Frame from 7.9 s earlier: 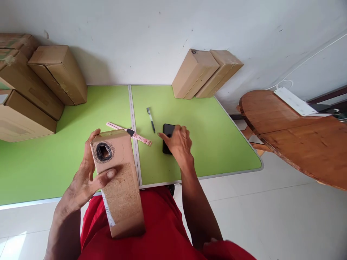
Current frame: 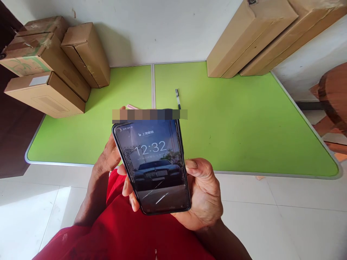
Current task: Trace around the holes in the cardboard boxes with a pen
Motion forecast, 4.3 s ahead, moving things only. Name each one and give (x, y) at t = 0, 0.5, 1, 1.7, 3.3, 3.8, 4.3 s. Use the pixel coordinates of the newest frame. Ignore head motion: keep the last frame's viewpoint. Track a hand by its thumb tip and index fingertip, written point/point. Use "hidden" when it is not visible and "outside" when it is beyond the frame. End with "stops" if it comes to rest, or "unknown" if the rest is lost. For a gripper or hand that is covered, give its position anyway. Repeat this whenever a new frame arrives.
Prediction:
narrow cardboard box with round hole and white label: hidden (134, 159) (140, 160) (139, 163) (28, 136) (35, 104) (35, 104)
black smartphone: (152, 166) (170, 156) (209, 139) (201, 136) stops
right hand: (181, 159)/(155, 163) (194, 146)/(166, 153) (219, 129)/(212, 132) (205, 135)/(206, 139) (33, 115)/(47, 127) unknown

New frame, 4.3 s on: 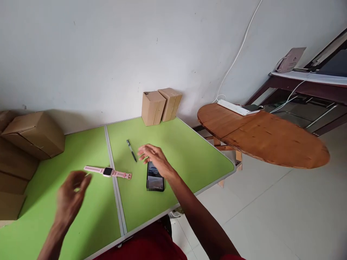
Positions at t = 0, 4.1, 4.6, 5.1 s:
wider cardboard box with jagged corner hole: (153, 108) (94, 181) (106, 202) (101, 211)
right hand: (140, 149)/(138, 153) (107, 173)/(103, 168) (105, 209)/(98, 216) (114, 206)/(112, 208)

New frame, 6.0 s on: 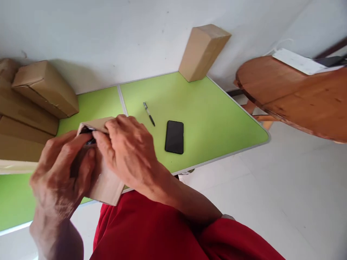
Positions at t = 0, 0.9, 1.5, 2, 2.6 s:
wider cardboard box with jagged corner hole: (103, 165) (110, 155) (120, 163) stops
pen with black grip: (149, 114) (171, 93) (174, 139) (166, 144) (171, 121)
left hand: (93, 151)/(95, 131) (105, 151)/(98, 120) (114, 151)/(107, 122) (116, 154)/(105, 124) (116, 154)/(105, 124)
right hand: (94, 131)/(101, 138) (156, 101)/(154, 105) (122, 138)/(114, 142) (119, 141)/(106, 145) (130, 123)/(129, 134)

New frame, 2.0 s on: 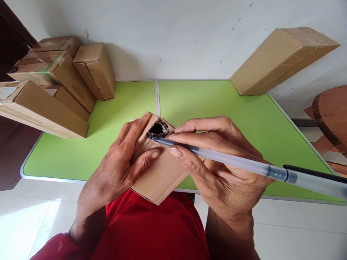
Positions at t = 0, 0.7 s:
pen with black grip: (255, 167) (274, 140)
right hand: (174, 140)/(166, 142) (200, 124)/(195, 137)

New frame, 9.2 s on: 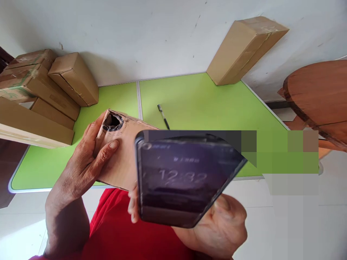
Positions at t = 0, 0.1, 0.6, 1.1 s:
black smartphone: (184, 179) (203, 166) (202, 138) (194, 138)
left hand: (117, 139)/(111, 112) (116, 136)/(108, 112) (115, 140)/(109, 115) (112, 145)/(109, 117)
right hand: (220, 192)/(164, 187) (225, 159)/(172, 157) (204, 134)/(204, 136) (201, 139)/(204, 139)

